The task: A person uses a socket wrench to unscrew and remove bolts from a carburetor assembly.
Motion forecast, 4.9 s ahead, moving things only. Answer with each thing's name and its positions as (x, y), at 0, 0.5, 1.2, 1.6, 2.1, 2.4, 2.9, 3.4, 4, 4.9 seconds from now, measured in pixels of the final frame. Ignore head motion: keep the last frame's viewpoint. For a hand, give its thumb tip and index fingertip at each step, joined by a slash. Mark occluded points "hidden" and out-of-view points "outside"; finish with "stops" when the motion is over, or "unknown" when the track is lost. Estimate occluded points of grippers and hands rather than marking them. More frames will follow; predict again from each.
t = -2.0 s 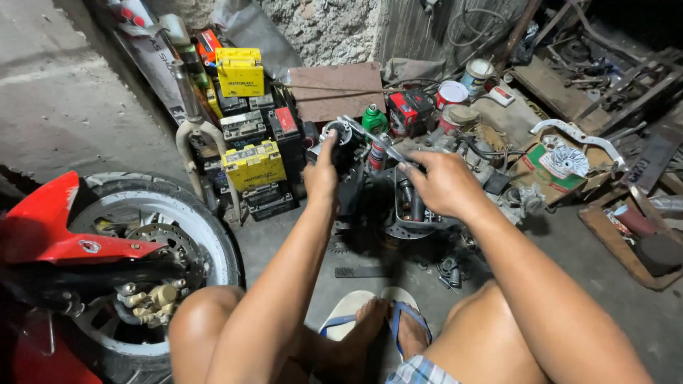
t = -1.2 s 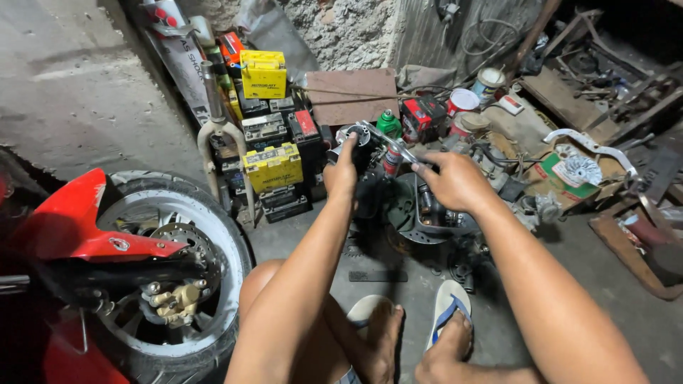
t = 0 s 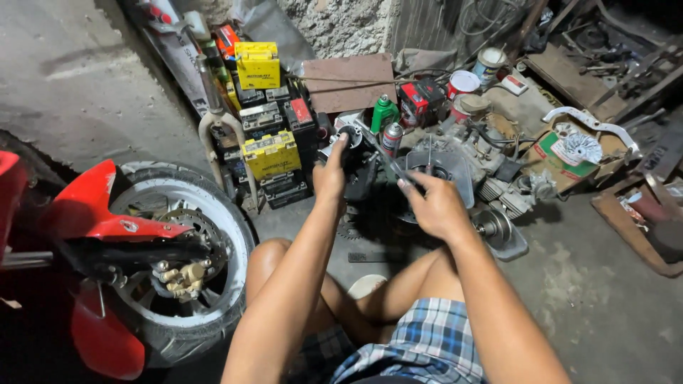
metal socket wrench: (384, 156) (382, 152) (370, 154) (373, 158) (369, 154) (369, 151) (365, 153) (365, 189) (383, 174) (379, 152)
silver and black carburetor assembly: (348, 145) (344, 142) (334, 146) (340, 152) (337, 150) (335, 148) (321, 149) (326, 153) (336, 152) (346, 150)
left hand: (351, 134)/(330, 161) (350, 121)/(336, 147) (335, 122)/(326, 147) (342, 129)/(334, 153) (330, 133)/(327, 153) (326, 132)/(325, 150) (307, 136)/(311, 155) (315, 140)/(319, 159) (326, 136)/(326, 156) (346, 131)/(337, 149)
right hand: (404, 184)/(402, 174) (402, 180)/(399, 170) (383, 172)/(382, 163) (386, 177)/(385, 167) (385, 174)/(383, 165) (383, 172)/(381, 163) (380, 168)/(377, 160) (374, 203)/(382, 195) (387, 195)/(395, 188) (390, 165)/(388, 159)

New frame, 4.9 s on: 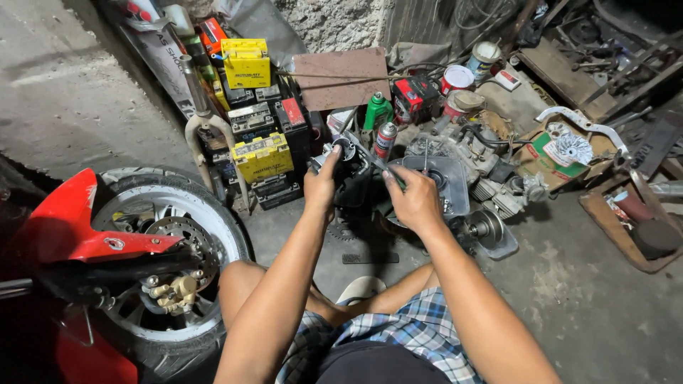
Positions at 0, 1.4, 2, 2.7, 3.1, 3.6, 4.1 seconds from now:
metal socket wrench: (377, 161) (381, 163) (383, 165) (388, 167) (390, 166) (385, 165) (380, 169)
left hand: (345, 142)/(334, 157) (355, 156)/(329, 157) (363, 163)/(322, 146) (370, 173)/(330, 144) (367, 172)/(327, 142) (359, 170)/(317, 144) (363, 175)/(323, 144)
right hand: (389, 175)/(386, 168) (393, 178)/(390, 171) (394, 179)/(392, 174) (401, 185)/(400, 179) (404, 183)/(404, 179) (400, 180)/(400, 175) (393, 184)/(393, 179)

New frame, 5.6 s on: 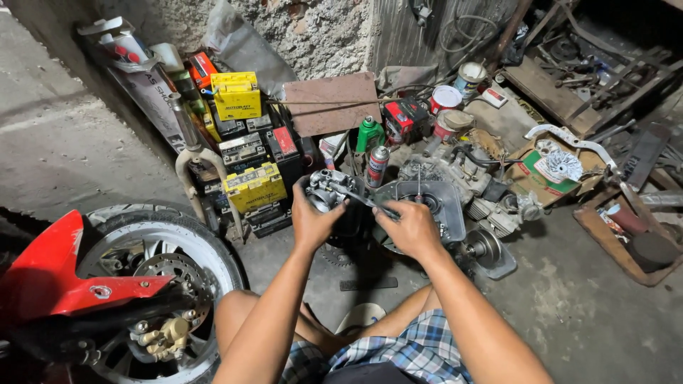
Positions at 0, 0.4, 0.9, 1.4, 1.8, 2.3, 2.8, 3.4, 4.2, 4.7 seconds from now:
left hand: (350, 202)/(309, 174) (355, 208)/(315, 181) (354, 210)/(313, 183) (352, 208)/(312, 182) (353, 208)/(312, 183) (349, 206)/(310, 185) (350, 209)/(311, 188) (353, 212)/(311, 191) (352, 193)/(319, 185) (342, 185)/(329, 186)

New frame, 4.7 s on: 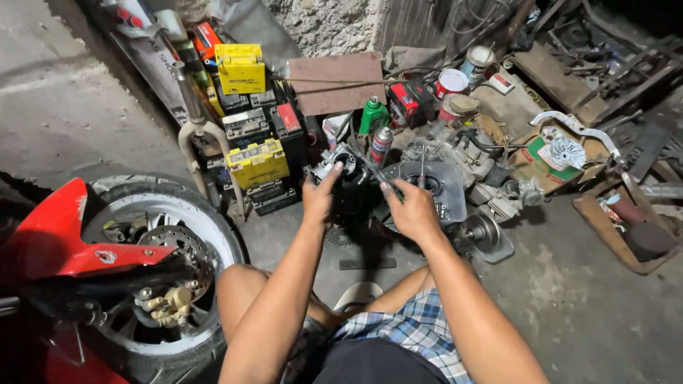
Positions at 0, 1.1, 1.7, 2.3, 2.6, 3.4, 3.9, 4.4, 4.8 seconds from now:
left hand: (345, 163)/(332, 165) (343, 160)/(333, 164) (331, 151)/(334, 159) (324, 150)/(312, 165) (338, 156)/(315, 156) (354, 168)/(323, 153) (350, 160)/(324, 156) (354, 160)/(322, 152) (347, 163)/(321, 154)
right hand: (386, 191)/(383, 185) (386, 183)/(383, 181) (381, 186)/(378, 186) (389, 185)/(390, 179) (379, 193)/(390, 191) (400, 173)/(407, 175) (391, 187)/(396, 187) (383, 184)/(393, 185) (397, 167)/(404, 169)

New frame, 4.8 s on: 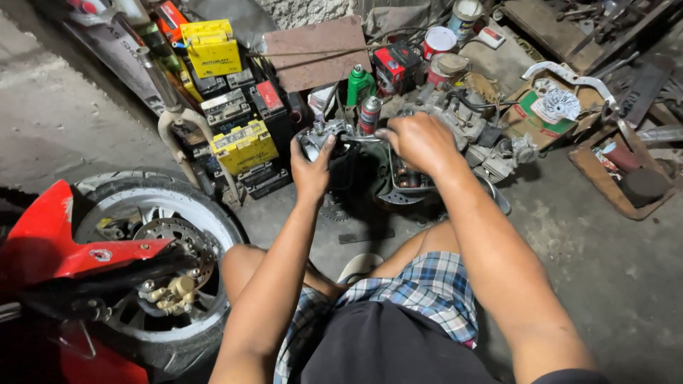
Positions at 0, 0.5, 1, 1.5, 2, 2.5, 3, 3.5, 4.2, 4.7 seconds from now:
metal socket wrench: (368, 139) (366, 154) (373, 143) (371, 154) (367, 149) (365, 146) (383, 148) (360, 184) (364, 176) (367, 176)
left hand: (334, 135)/(308, 129) (314, 137)/(304, 147) (321, 139)/(304, 146) (328, 141)/(309, 145) (332, 133)/(311, 135) (312, 135)/(300, 144) (304, 131)/(302, 146) stops
right hand: (385, 134)/(393, 135) (379, 158)/(382, 156) (388, 145)/(392, 141) (382, 158)/(390, 150) (378, 154)/(387, 144) (381, 150)/(390, 144) (390, 165)/(398, 153) (370, 190)/(370, 181) (372, 185)/(378, 178) (376, 184)/(384, 168)

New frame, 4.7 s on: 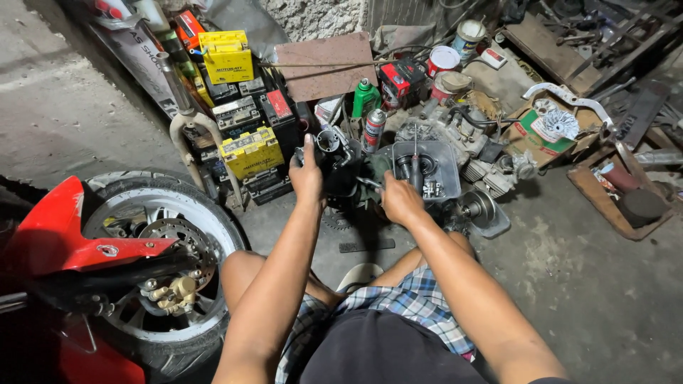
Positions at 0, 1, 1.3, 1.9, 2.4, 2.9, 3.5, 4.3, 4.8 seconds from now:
metal socket wrench: (371, 183) (356, 153) (358, 159) (362, 161) (370, 163) (364, 166) (363, 162) (361, 168) (369, 167)
left hand: (308, 138)/(305, 152) (297, 139)/(305, 155) (307, 139)/(295, 153) (330, 140)/(304, 133) (344, 147)/(314, 137) (344, 149)/(311, 137) (343, 150)/(311, 138) (343, 153)/(312, 141) (333, 150)/(304, 143)
right hand: (380, 192)/(388, 177) (371, 170)/(370, 168) (371, 173)/(370, 167) (370, 173)/(379, 179) (376, 172)/(385, 170) (369, 171)/(373, 163) (368, 166)/(371, 163) (365, 173)/(375, 181) (375, 176)/(382, 172)

